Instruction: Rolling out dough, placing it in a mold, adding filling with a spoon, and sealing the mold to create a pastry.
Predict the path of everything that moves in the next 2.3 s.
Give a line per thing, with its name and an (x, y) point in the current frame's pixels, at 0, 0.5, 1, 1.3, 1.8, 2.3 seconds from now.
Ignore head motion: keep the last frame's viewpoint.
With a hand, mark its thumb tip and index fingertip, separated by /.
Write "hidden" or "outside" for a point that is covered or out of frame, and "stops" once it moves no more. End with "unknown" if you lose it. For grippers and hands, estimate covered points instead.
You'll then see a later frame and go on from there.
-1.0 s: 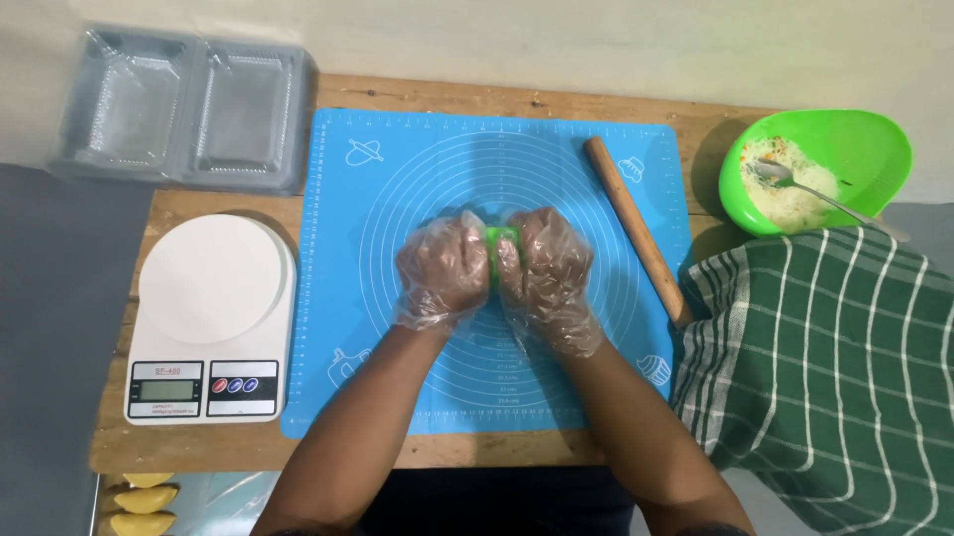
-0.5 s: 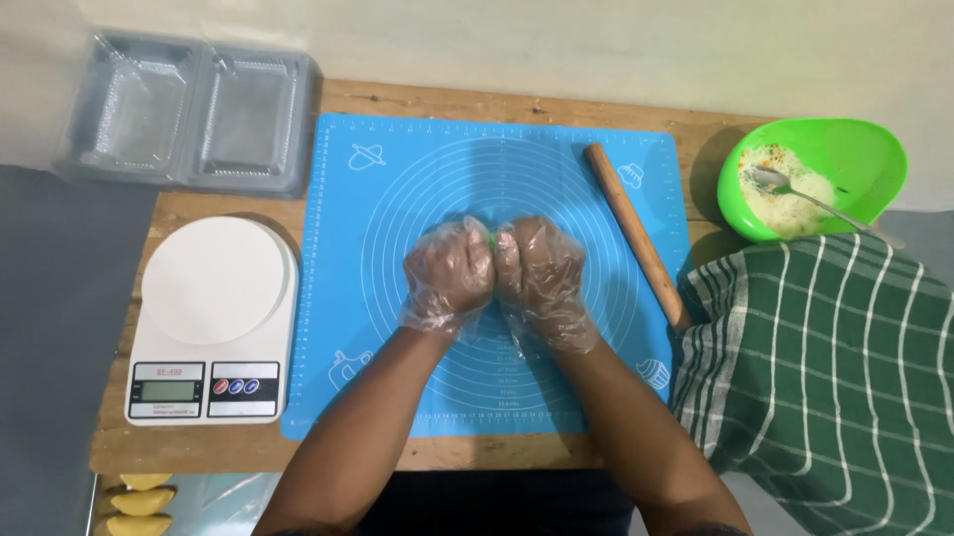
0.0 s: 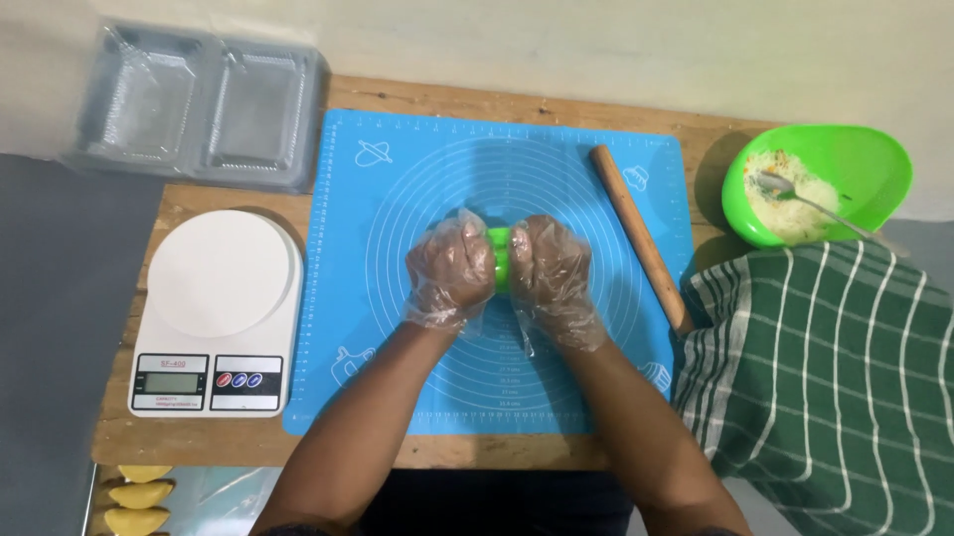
green plastic pastry mold: (499, 258) (500, 258) (501, 258) (515, 240) (515, 214) (528, 244)
left hand: (472, 225)/(473, 226) (491, 228)/(490, 226) (477, 224)/(477, 238) (472, 203)/(475, 180) (525, 227)/(515, 189) (534, 242)/(523, 203)
right hand: (516, 227)/(531, 222) (505, 228)/(523, 248) (509, 225)/(516, 245) (578, 211)/(552, 224) (564, 207)/(559, 195) (543, 216)/(551, 204)

